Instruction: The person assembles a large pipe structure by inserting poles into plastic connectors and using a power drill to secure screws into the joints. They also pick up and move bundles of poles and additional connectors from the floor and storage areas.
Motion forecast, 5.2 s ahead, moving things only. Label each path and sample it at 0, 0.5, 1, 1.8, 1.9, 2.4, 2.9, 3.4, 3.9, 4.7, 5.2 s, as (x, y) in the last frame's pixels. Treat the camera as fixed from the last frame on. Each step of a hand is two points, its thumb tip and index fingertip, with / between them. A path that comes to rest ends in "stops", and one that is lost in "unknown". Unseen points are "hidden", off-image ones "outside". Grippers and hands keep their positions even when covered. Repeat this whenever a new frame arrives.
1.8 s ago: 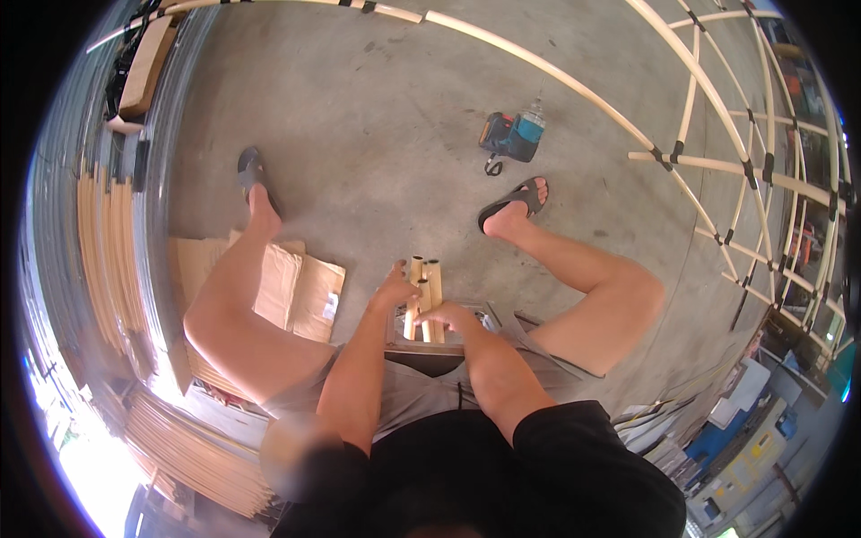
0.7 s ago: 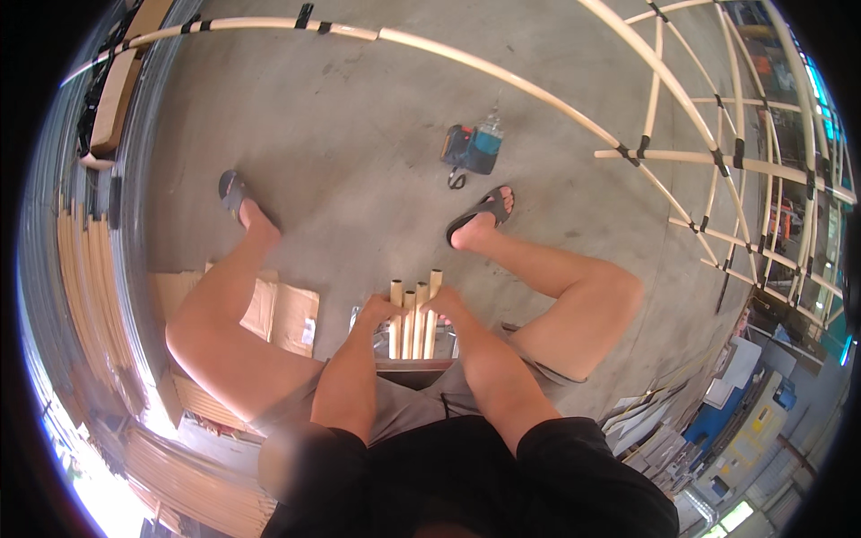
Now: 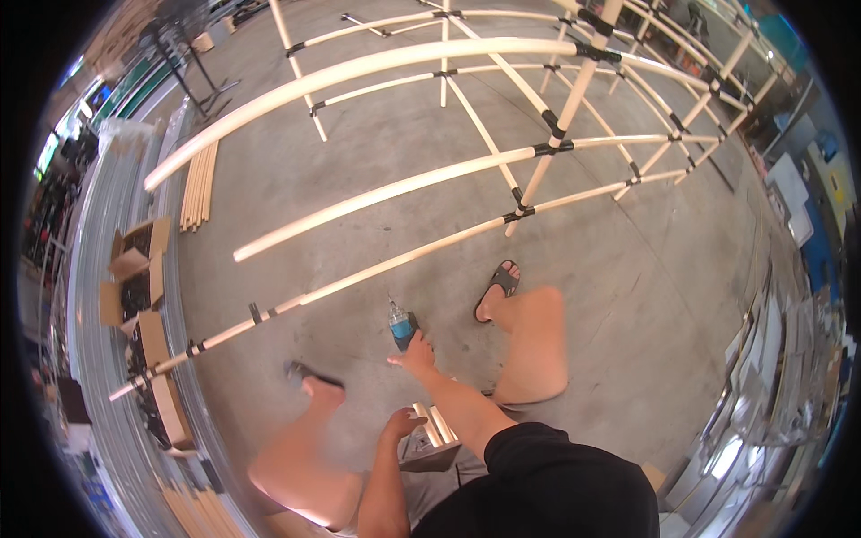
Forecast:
teal and black cordless drill: (404, 331) (431, 313) (613, 251) (509, 284) (507, 282) (501, 277) (508, 276) stops
beige pipe: (505, 407) (517, 378) stops
beige pipe: (401, 258) (401, 258) (401, 258) (421, 252) (424, 253) (429, 251) (444, 243) (456, 235) (471, 224) (490, 209) (458, 207)
left hand: (425, 418)/(410, 407) (435, 374)/(424, 362) (460, 351)/(453, 346) (429, 262)/(431, 241) (431, 264)/(435, 243) (424, 263)/(429, 248) (423, 261)/(429, 250) (423, 260)/(429, 250) (425, 259)/(431, 250) (423, 266)/(428, 251) (393, 250)/(393, 240)
right hand: (393, 353)/(421, 332) (428, 314)/(445, 310) (661, 253)/(639, 240) (522, 261)/(515, 269) (522, 263)/(512, 269) (514, 258)/(504, 264) (512, 259)/(507, 265) stops

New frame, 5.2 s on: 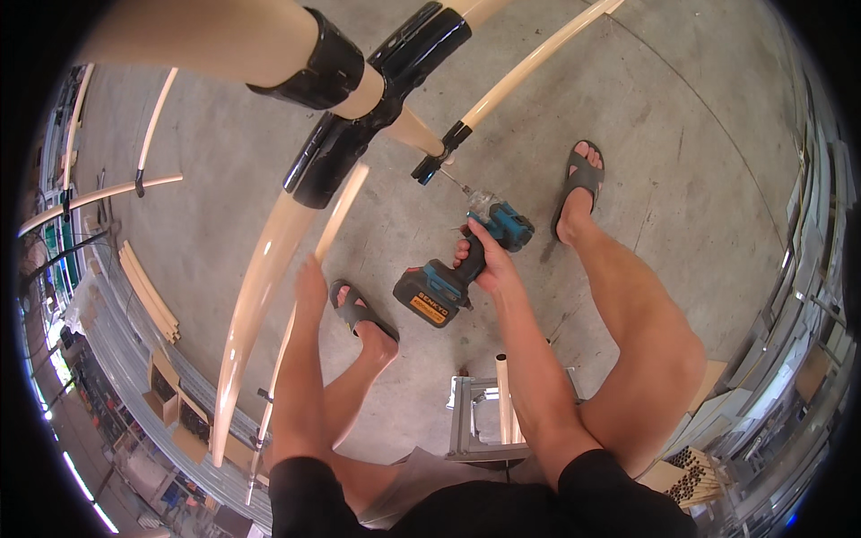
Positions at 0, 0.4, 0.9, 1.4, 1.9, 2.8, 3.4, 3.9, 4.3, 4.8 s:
beige pipe: (504, 398) (504, 398) (498, 403) (449, 395) (311, 261) (343, 255) (338, 271) (342, 267) (353, 258) (343, 263)
beige pipe: (308, 280) (335, 220) (277, 259) stops
left hand: (314, 273)/(307, 256) (322, 225)/(314, 218) (497, 377)/(488, 364) (406, 354)/(410, 346) (200, 176)/(241, 177) (397, 208)/(391, 208) (404, 197)/(394, 197) (406, 199)/(394, 198) (395, 224)/(385, 204) (483, 385)/(475, 377)
right hand: (471, 220)/(464, 230) (468, 218)/(461, 229) (467, 227)/(456, 211) (470, 225)/(470, 215) (468, 225)/(464, 218) (461, 225)/(459, 227) (460, 229)/(459, 234) (459, 226)/(459, 230) (462, 226)/(465, 230) (461, 218)/(464, 219)

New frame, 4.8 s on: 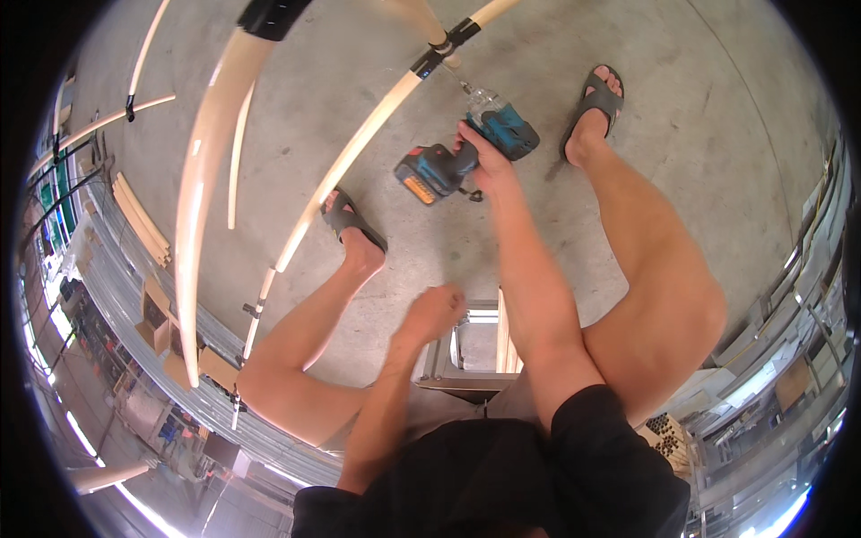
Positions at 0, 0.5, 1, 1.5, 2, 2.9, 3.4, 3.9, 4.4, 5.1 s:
teal and black cordless drill: (465, 153) (466, 174) (494, 149) (480, 140) (473, 134) (459, 157) (451, 165) (456, 153) stops
beige pipe: (502, 332) (494, 320) (446, 297) (401, 338) (219, 308) (218, 267) (200, 231) (181, 260) (186, 251) (201, 223)
beige pipe: (192, 202) (192, 202) (192, 202) (192, 202) (194, 258) (200, 260) (187, 180) (176, 276) (162, 300) (165, 331)
left hand: (468, 308)/(461, 299) (498, 301)/(490, 293) (430, 236)/(439, 241) (344, 245)/(356, 255) (176, 180)/(191, 176) (242, 201)/(231, 185) (250, 113)/(234, 107) (244, 122)/(229, 108) (259, 95)/(248, 76) (223, 185)/(209, 183)
right hand: (461, 127)/(464, 129) (472, 146)/(469, 144) (460, 127)/(466, 118) (444, 118)/(448, 122) (429, 117)/(438, 115) (416, 145)/(426, 131) (418, 144)/(420, 125) (413, 138)/(425, 123) (416, 141)/(424, 132) (414, 141)/(422, 129)

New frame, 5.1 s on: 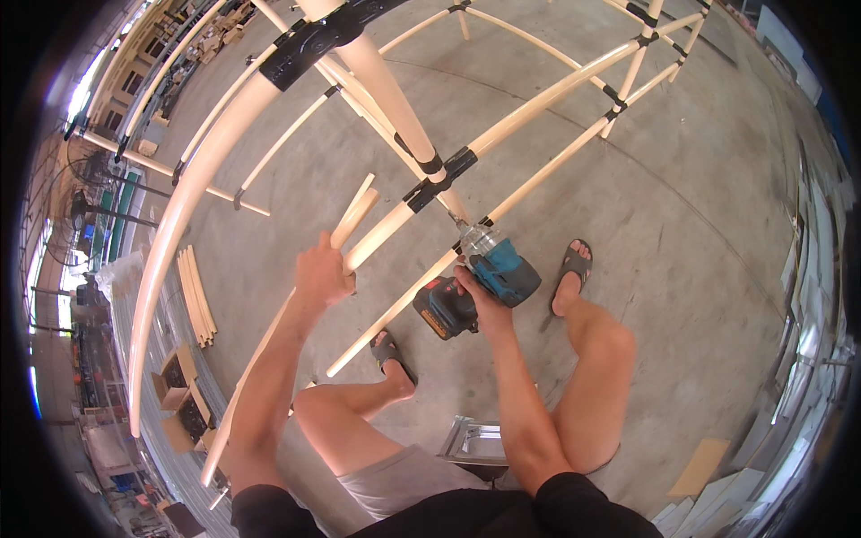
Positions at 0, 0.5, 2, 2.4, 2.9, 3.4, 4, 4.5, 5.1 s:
teal and black cordless drill: (478, 281) (486, 276) (506, 268) (496, 266) (511, 275) (551, 204) (499, 164) (530, 139) (508, 169)
beige pipe: hidden hidden (502, 414) (502, 414) (506, 395) (371, 465) (112, 445) (145, 300) (146, 291)
beige pipe: (276, 327) (292, 317) (373, 263) (362, 303) stops
beige pipe: (170, 229) (170, 229) (170, 229) (170, 229) (170, 229) (170, 229) (170, 229) (157, 283) (162, 281)
left hand: (344, 272)/(335, 268) (347, 271)/(336, 266) (389, 259)/(387, 254) (463, 357)/(465, 351) (518, 375)/(513, 378) (410, 329)/(422, 331) (141, 388)/(146, 362) (178, 250)/(172, 237) (194, 240)/(189, 232)
right hand: (460, 270)/(463, 267) (466, 264)/(472, 265) (483, 268)/(493, 253) (462, 265)/(470, 258) (489, 276)/(492, 268) (506, 215)/(519, 196) (446, 158)/(463, 139) (472, 151)/(477, 124) (450, 136)/(469, 156)

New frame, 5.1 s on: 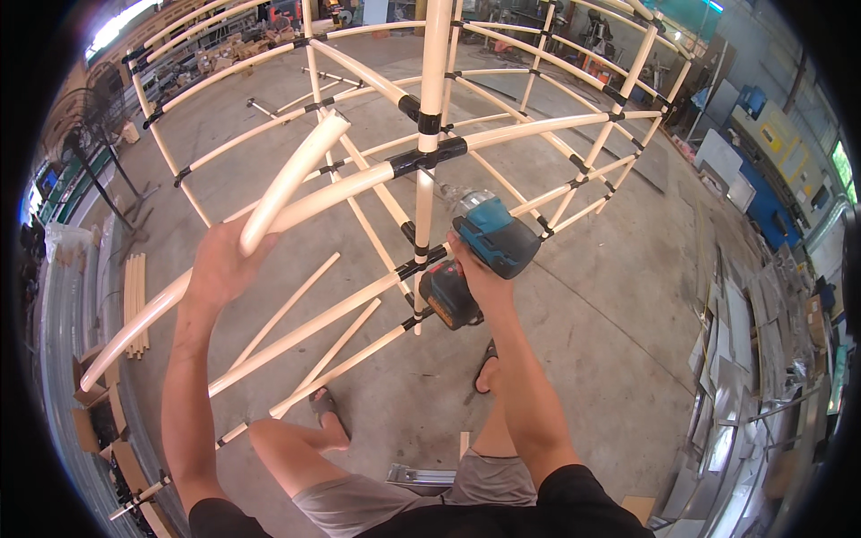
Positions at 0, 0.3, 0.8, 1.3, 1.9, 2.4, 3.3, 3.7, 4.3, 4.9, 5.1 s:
teal and black cordless drill: (478, 256) (468, 259) (487, 262) (488, 269) (475, 258) (478, 257) (475, 259) (476, 257) (487, 255) (493, 259) (500, 255)
beige pipe: (245, 247) (181, 295) (236, 339) (244, 331) (241, 237) (236, 190) (247, 247) stops
beige pipe: (464, 445) (464, 445) (464, 445) (464, 445) (464, 445) (464, 445) (464, 445) (464, 445) (464, 445) (458, 466) (457, 425)
beige pipe: (226, 253) (186, 289) (239, 351) (284, 333) (324, 359) stops
left hand: (272, 237)/(262, 231) (204, 297)/(199, 284) (253, 330)/(254, 318) (263, 319)/(257, 307) (304, 224)/(274, 222) (300, 194)/(272, 189) (329, 217)/(290, 229) (333, 215)/(298, 226) (392, 334)/(382, 329) (468, 453)/(461, 460) (459, 406)/(460, 418)
right hand: (453, 233)/(458, 246) (449, 240)/(457, 258) (474, 242)/(478, 244) (471, 253)/(477, 255) (449, 260)/(457, 242) (451, 247)/(458, 249) (450, 246)/(454, 253) (450, 245)/(456, 246) (458, 244)/(465, 240) (453, 283)/(458, 243) (458, 257)/(468, 244)

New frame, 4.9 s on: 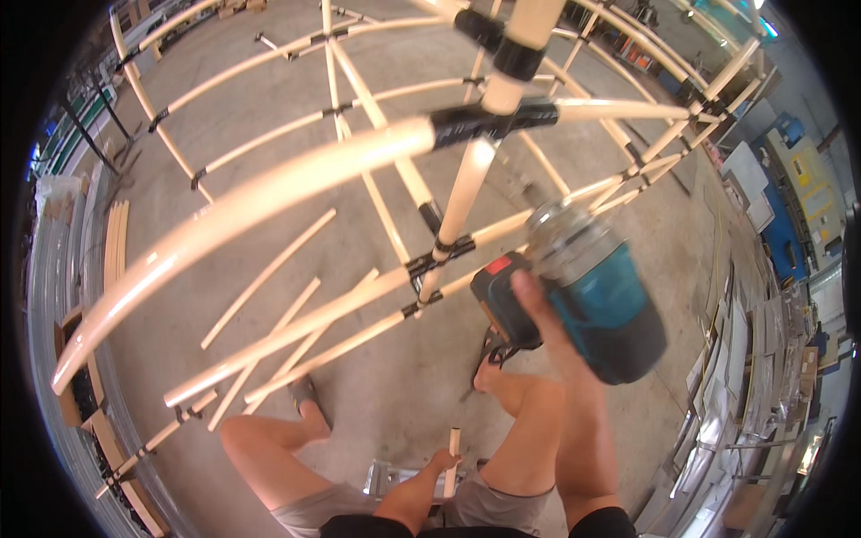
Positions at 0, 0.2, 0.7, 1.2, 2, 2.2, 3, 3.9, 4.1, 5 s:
teal and black cordless drill: (572, 296) (574, 284) (687, 249) hidden hidden hidden hidden hidden hidden hidden
beige pipe: (452, 463) (461, 432) hidden hidden hidden hidden hidden hidden hidden (132, 223)
left hand: (464, 451)/(455, 456) (466, 410)/(464, 421) (215, 324)/(298, 291) unknown
right hand: (510, 319)/(526, 262) (519, 278)/(534, 259) (654, 214)/(649, 223) unknown

